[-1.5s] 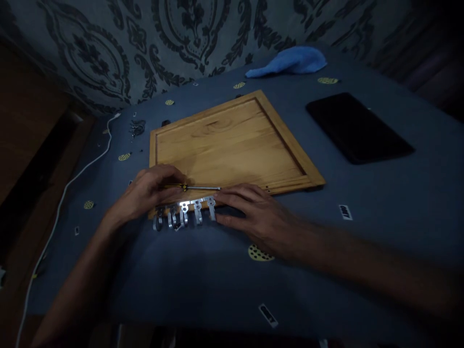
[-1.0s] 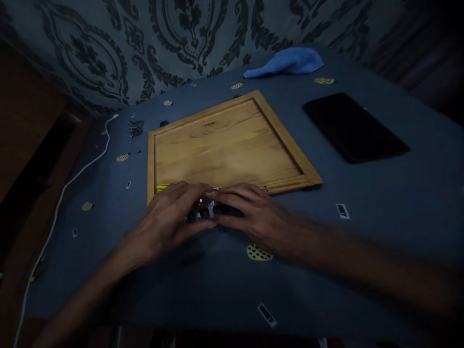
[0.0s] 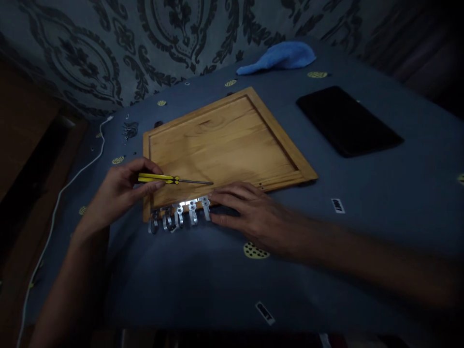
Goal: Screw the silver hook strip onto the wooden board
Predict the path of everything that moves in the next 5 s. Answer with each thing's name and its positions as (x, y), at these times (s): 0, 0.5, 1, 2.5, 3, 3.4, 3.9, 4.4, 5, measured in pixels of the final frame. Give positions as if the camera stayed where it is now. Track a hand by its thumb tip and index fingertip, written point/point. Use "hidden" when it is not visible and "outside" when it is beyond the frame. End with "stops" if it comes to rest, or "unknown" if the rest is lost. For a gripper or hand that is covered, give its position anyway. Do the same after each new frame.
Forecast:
yellow and black screwdriver: (171, 180) (170, 183) (169, 189) (186, 192) (187, 193) (185, 193) (164, 178) (177, 188) (172, 194)
right hand: (228, 222)/(208, 219) (227, 220)/(207, 217) (228, 220)/(207, 217) (224, 224)/(205, 216) (224, 222)/(204, 216) (225, 223)/(204, 216) (231, 222)/(206, 219) (232, 213)/(204, 217) (227, 216)/(204, 216)

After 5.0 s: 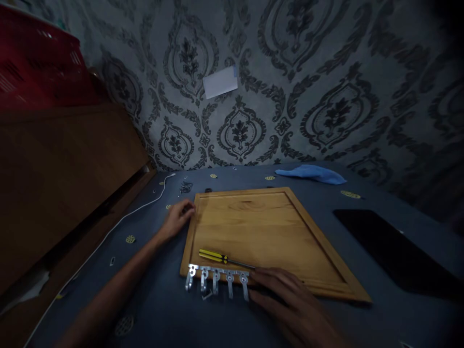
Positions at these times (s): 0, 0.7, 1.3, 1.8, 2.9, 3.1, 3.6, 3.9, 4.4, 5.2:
silver metal hook: hidden hidden (197, 197) (254, 274) (266, 286) (264, 286) stops
left hand: (198, 211)/(196, 206) (185, 191)/(182, 186) (197, 198)/(194, 196) (255, 267)/(253, 261) (254, 277)/(254, 266) (260, 298)/(260, 271) (265, 308)/(264, 277) (265, 308)/(264, 275) (266, 307)/(264, 272) (254, 298)/(262, 268)
right hand: (267, 306)/(243, 294) (273, 304)/(247, 285) (274, 297)/(251, 282) (279, 298)/(263, 282) (262, 302)/(272, 319) (261, 299)/(273, 319) (258, 300)/(268, 315) (258, 301)/(267, 315) (257, 297)/(265, 314) (279, 304)/(261, 292)

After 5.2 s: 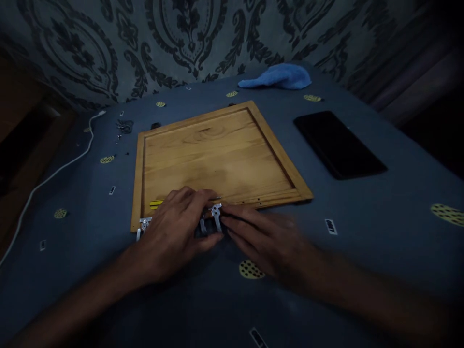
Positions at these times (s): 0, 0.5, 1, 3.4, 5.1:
left hand: (212, 227)/(218, 199) (211, 228)/(218, 201) (211, 227)/(216, 203) (136, 162)/(132, 154) (216, 207)/(214, 212)

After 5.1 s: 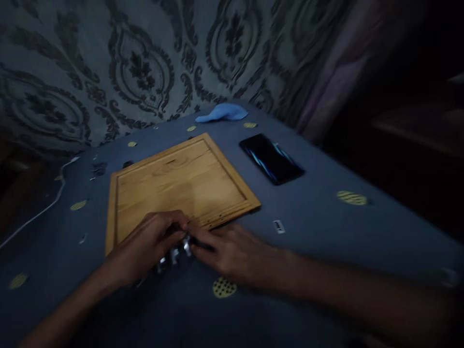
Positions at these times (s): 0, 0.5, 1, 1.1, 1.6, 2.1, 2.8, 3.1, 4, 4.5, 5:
left hand: (183, 232)/(184, 236) (188, 232)/(187, 240) (152, 221)/(153, 219) (151, 226)/(153, 222) (185, 233)/(187, 235) (181, 232)/(188, 234) (179, 231)/(186, 235) (179, 231)/(186, 235) (176, 233)/(178, 232) (188, 256)/(182, 237) (190, 255)/(184, 237)

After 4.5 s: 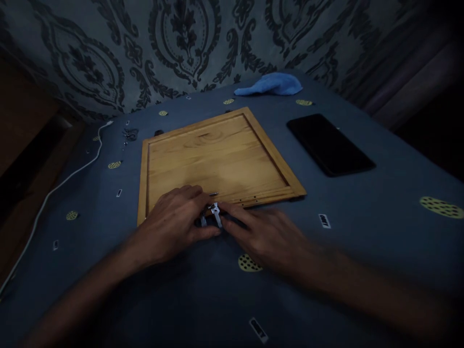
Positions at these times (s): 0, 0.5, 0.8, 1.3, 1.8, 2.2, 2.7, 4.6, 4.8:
yellow and black screwdriver: (156, 206) (156, 206) (156, 206) (156, 206) (178, 200) (156, 187) (184, 200) (197, 198) (199, 197)
left hand: (217, 228)/(211, 210) (219, 227)/(213, 211) (214, 225)/(217, 209) (174, 195)/(173, 195) (170, 205)/(167, 204) (146, 181)/(142, 173) (166, 198)/(169, 186) (188, 199)/(192, 182) (195, 199)/(199, 179)
right hand: (237, 224)/(216, 217) (233, 225)/(215, 218) (232, 233)/(216, 221) (242, 225)/(219, 221) (241, 225)/(220, 221) (241, 223)/(219, 219) (236, 224)/(217, 219) stops

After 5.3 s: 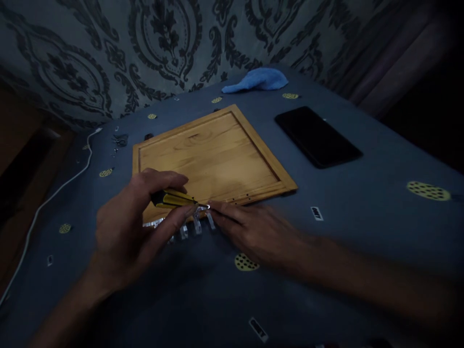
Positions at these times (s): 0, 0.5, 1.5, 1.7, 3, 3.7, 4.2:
yellow and black screwdriver: (181, 199) (184, 192) (182, 189) (183, 191) (176, 190) (180, 191) (181, 193)
left hand: (186, 205)/(191, 180) (190, 197)/(197, 170) (187, 193)/(196, 166) (189, 197)/(197, 168) (177, 196)/(180, 161) (186, 196)/(191, 163) (190, 198)/(195, 171)

